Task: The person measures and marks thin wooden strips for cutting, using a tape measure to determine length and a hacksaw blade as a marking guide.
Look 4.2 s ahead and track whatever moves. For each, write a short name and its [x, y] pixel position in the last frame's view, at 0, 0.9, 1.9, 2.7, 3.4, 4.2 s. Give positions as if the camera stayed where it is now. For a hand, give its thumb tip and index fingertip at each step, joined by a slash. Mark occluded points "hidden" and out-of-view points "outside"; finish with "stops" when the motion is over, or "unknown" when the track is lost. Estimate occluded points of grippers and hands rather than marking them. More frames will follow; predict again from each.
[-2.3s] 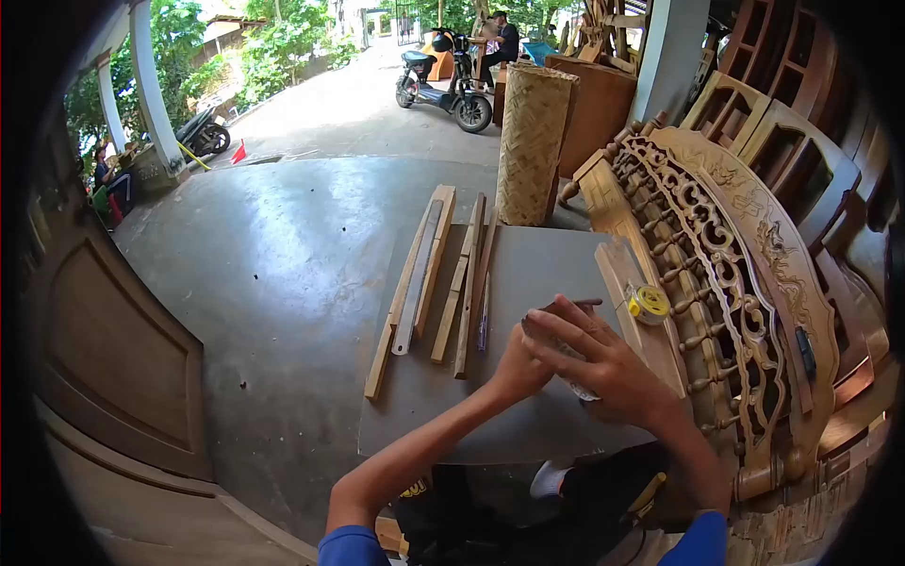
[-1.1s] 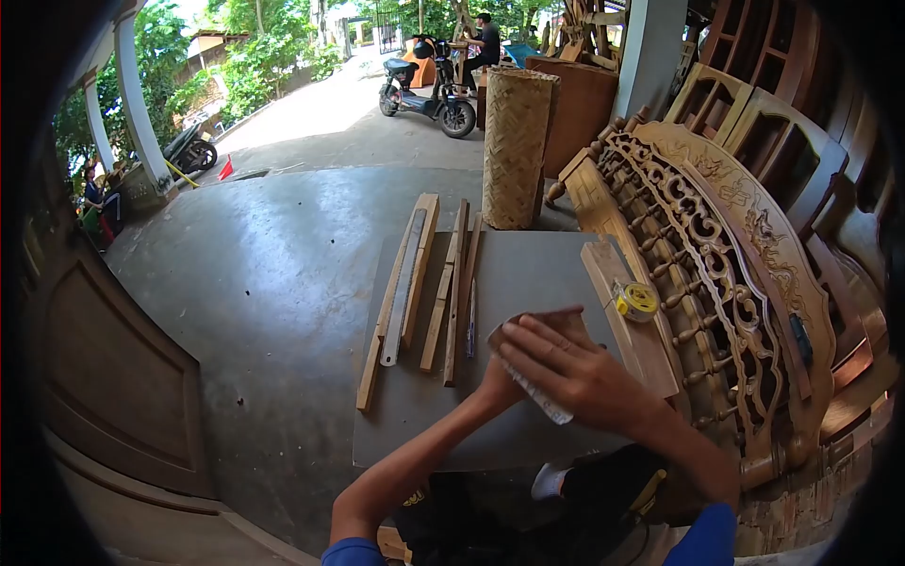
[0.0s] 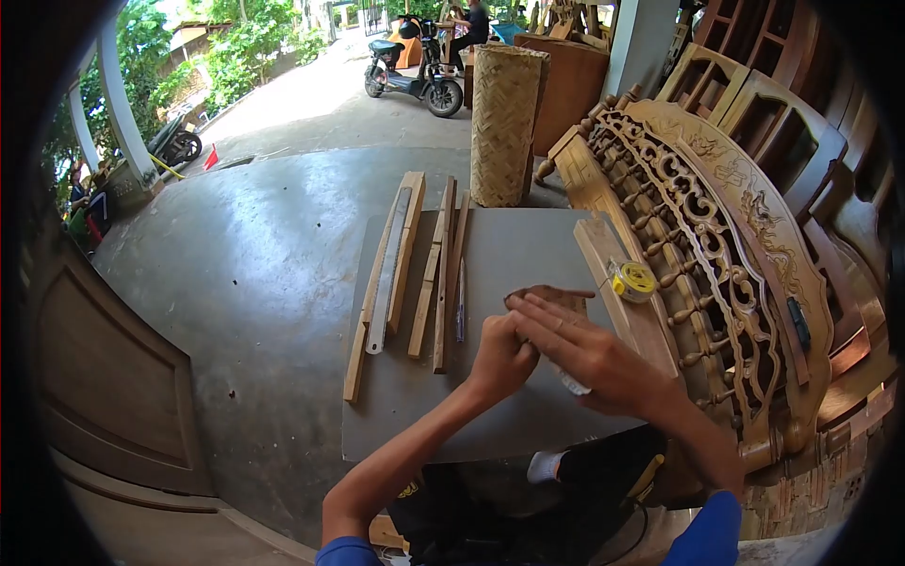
brown sandpaper sheet: [554, 311] [542, 309] [537, 362] [550, 365] [540, 353] [537, 360]
short wooden stick: hidden hidden [522, 326] [524, 338] [525, 358] [512, 363]
left hand: [544, 325]/[541, 330] [541, 331]/[547, 308] [520, 343]/[522, 318] [525, 339]/[524, 317] [530, 346]/[518, 344] [507, 349]/[479, 352]
right hand: [564, 361]/[518, 312] [540, 359]/[486, 327] [542, 387]/[527, 304] [551, 398]/[538, 312] [546, 396]/[534, 303] [537, 399]/[513, 319]

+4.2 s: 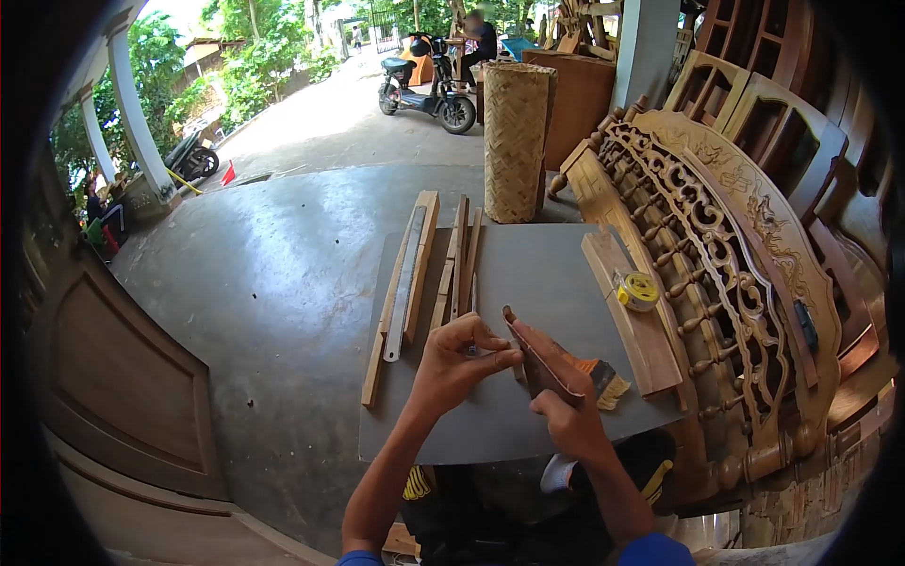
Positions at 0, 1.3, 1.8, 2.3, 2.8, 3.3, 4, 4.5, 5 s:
brown sandpaper sheet: [540, 365] [582, 342] [552, 298] stops
short wooden stick: [518, 368] [524, 368] [513, 364] [540, 355] [527, 358] [519, 347] [516, 346] [500, 338] [499, 339]
orange-handled paintbrush: [588, 372] [588, 372] [583, 369] [695, 345] [606, 344] [572, 398] [583, 366] [561, 414] [564, 412]
left hand: [513, 355]/[487, 358] [495, 354]/[490, 340] [499, 345]/[510, 321] [538, 340]/[545, 310] [521, 327]/[542, 313] [513, 325]/[530, 308] [507, 311]/[523, 297] [486, 312]/[507, 292] [490, 312]/[511, 295]
right hand: [541, 402]/[518, 328] [587, 367]/[570, 318] [574, 395]/[586, 362] [703, 333]/[708, 275] [597, 326]/[605, 299] [556, 379]/[554, 358] [559, 349]/[559, 331] [524, 397]/[520, 384] [528, 400]/[522, 384]

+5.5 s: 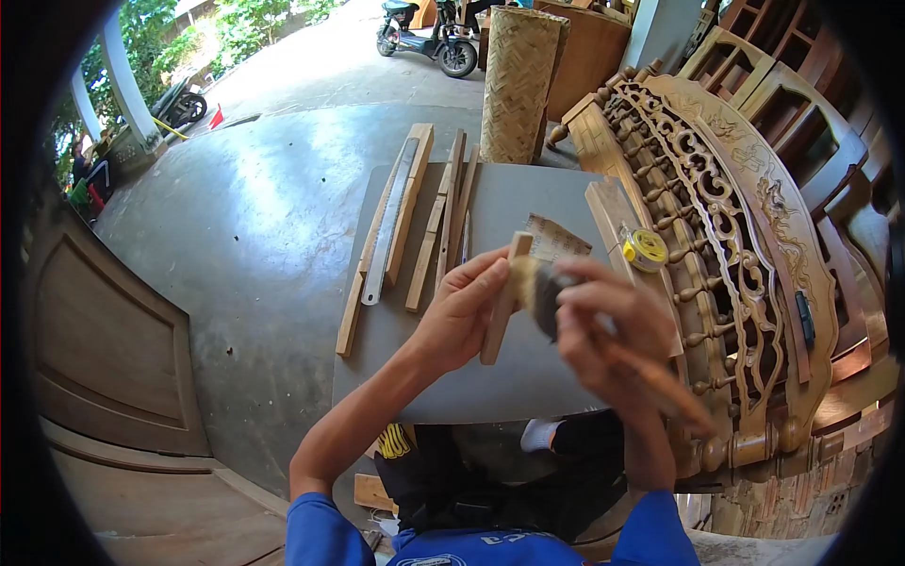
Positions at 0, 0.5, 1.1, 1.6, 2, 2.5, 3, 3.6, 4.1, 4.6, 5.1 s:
brown sandpaper sheet: [559, 239] [559, 239] [559, 239] [559, 239] [559, 239] [559, 239] [559, 239] [559, 239] [559, 239] [563, 223] [466, 158]
short wooden stick: [505, 297] [511, 306] [486, 285] [503, 304] [499, 309] [497, 320] [512, 316] [468, 354] [469, 294] [501, 229] [396, 196]
orange-handled paintbrush: [598, 328] [652, 290] [539, 389] [551, 410] [680, 293] [589, 333] [563, 415] [577, 426] [617, 365] [641, 371] [544, 324]
left hand: [496, 255]/[522, 246] [504, 266]/[531, 258] [480, 246]/[509, 246] [508, 267]/[529, 271] [506, 255]/[535, 258] [502, 257]/[538, 272] [555, 337]/[563, 314] [507, 402]/[520, 390] [501, 308]/[518, 277] [519, 234]/[521, 232] [409, 199]/[412, 184]
right hand: [561, 307]/[572, 287] [614, 276]/[642, 254] [499, 378]/[498, 366] [511, 388]/[504, 376] [656, 267]/[670, 255] [553, 349]/[559, 300] [530, 427]/[527, 391] [559, 407]/[553, 409] [594, 353]/[606, 349] [612, 356]/[617, 349] [521, 327]/[523, 298]

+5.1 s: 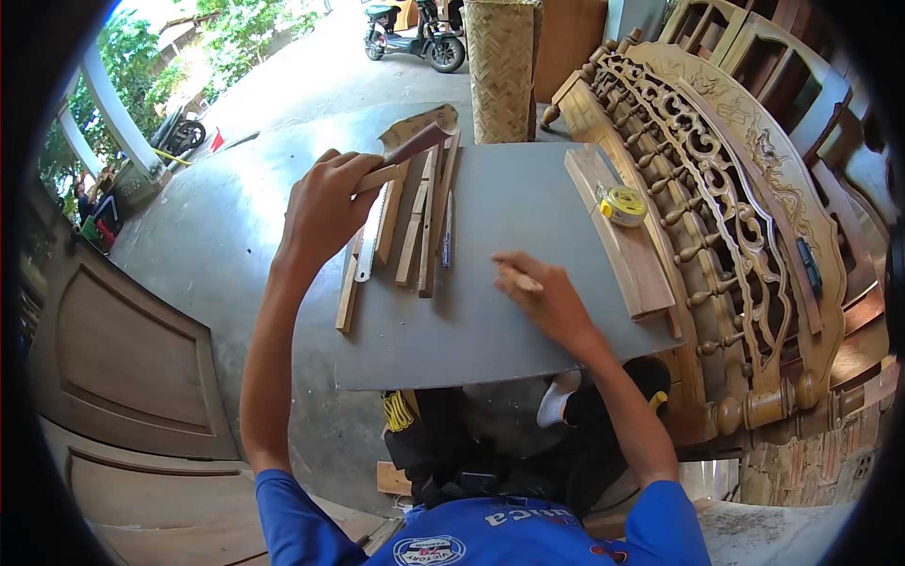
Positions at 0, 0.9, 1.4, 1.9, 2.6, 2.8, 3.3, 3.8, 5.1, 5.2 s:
brown sandpaper sheet: [417, 137] [392, 177] [396, 186] [400, 203] [397, 237] [408, 242] [395, 249] [453, 227] [537, 199] [540, 185]
short wooden stick: [368, 180] [343, 230] [359, 230] [362, 254] [352, 282] [359, 290] [343, 304] [393, 284] [485, 225] [502, 215]
orange-handled paintbrush: [520, 282] [490, 212] [489, 230] [485, 263] [508, 279] [519, 342] [489, 309] [532, 258] [574, 369] [593, 369]
left hand: [378, 181]/[381, 168] [352, 233]/[354, 213] [361, 242]/[364, 224] [374, 262]/[372, 242] [370, 284]/[367, 266] [380, 292]/[377, 276] [365, 306]/[357, 282] [411, 286]/[410, 266] [510, 221]/[508, 212] [528, 207]/[524, 202]
right hand: [498, 286]/[499, 259] [460, 235]/[453, 229] [454, 240]/[452, 226] [462, 284]/[453, 269] [486, 298]/[478, 285] [494, 361]/[482, 347] [460, 340]/[456, 335] [508, 282]/[502, 271] [548, 399]/[573, 343] [569, 390]/[595, 338]

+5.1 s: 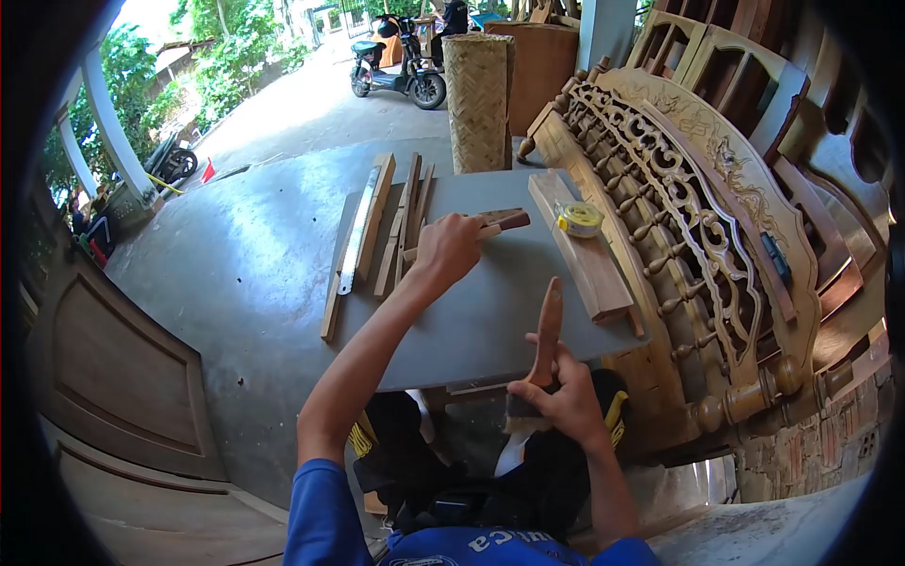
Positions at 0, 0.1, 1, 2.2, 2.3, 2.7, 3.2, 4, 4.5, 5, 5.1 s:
short wooden stick: [452, 243] [468, 235] [480, 306] [489, 240] [494, 240] [495, 239] [494, 237] [482, 224] [491, 238] stops
orange-handled paintbrush: [539, 368] [558, 368] [549, 306] [525, 262] stops
thin reddish wooden strip: [636, 321] [636, 321] [636, 321] [612, 264] [610, 260] [628, 253] [639, 264] [614, 251] [620, 247] [624, 268] [625, 273]
left hand: [475, 239]/[473, 231] [492, 226]/[488, 222] [485, 314]/[484, 296] [502, 243]/[489, 224] [508, 246]/[494, 225] [514, 250]/[499, 229] [515, 252]/[499, 229] [513, 256]/[499, 228] [330, 302]/[312, 282] [314, 320]/[313, 309] [316, 320]/[321, 314]
right hand: [509, 388]/[533, 340] [529, 380]/[554, 335] [560, 296]/[559, 282] [625, 305]/[635, 282] [642, 321]/[648, 302] [685, 325]/[676, 324] [693, 343]/[681, 342] [652, 332]/[658, 320] [658, 338]/[663, 322] [597, 312]/[599, 298] [580, 313]/[582, 299]

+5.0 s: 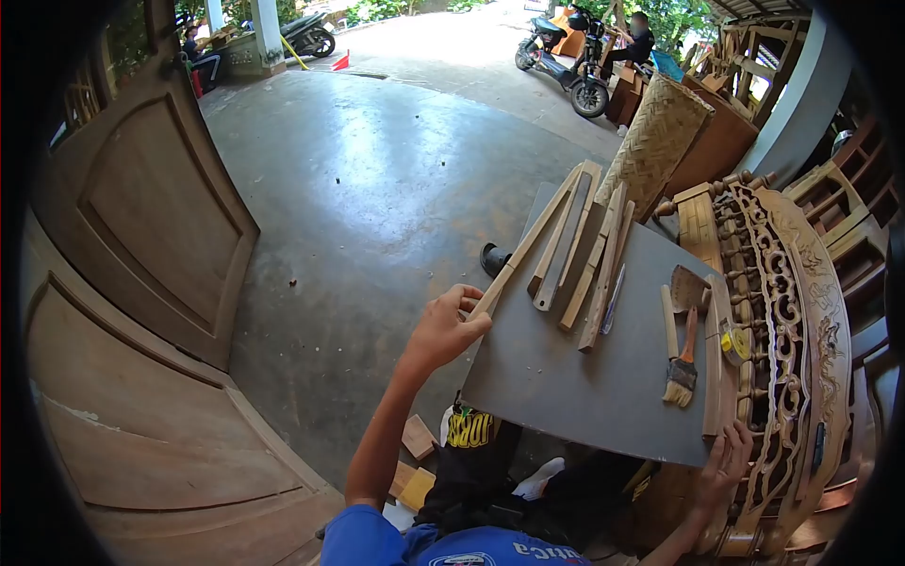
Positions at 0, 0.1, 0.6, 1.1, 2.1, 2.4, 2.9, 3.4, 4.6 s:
thin reddish wooden strip: [738, 404] [737, 408] [731, 432] stops
long pale wooden strip: [529, 239] [530, 241] [519, 173] [533, 114] [586, 178] [585, 188] [603, 208] [648, 256] [608, 333]
steel ruler: [563, 242] [563, 242] [563, 242] [568, 230] [689, 343] [624, 311] [624, 302] [738, 373] [779, 407]
wide pale wooden plank: [560, 232] [560, 232] [560, 232] [560, 232] [571, 223] [570, 236] [583, 260] [599, 304] [645, 334]
medium pale wooden strip: [587, 273] [587, 273] [587, 273] [587, 273] [587, 273] [591, 277] [601, 272] hidden [679, 302]
dark brown wooden strip: [605, 267] [605, 267] [605, 267] [605, 267] [605, 267] [610, 270] [628, 260] [650, 273] [650, 273]
left hand: [483, 315]/[478, 295] [482, 313]/[481, 304] [458, 300]/[455, 310] [488, 312]/[484, 330] [572, 270]/[535, 260] [570, 290]/[531, 275] [580, 322]/[540, 305] [584, 379]/[550, 365] [687, 396]/[677, 394]
right hand: [723, 440]/[729, 428] [717, 437]/[722, 426] [636, 396]/[638, 381] [553, 273]/[575, 248] [642, 416]/[654, 414] [580, 358]/[591, 361] [586, 360]/[597, 359] [660, 439]/[661, 437] [711, 442]/[702, 417]

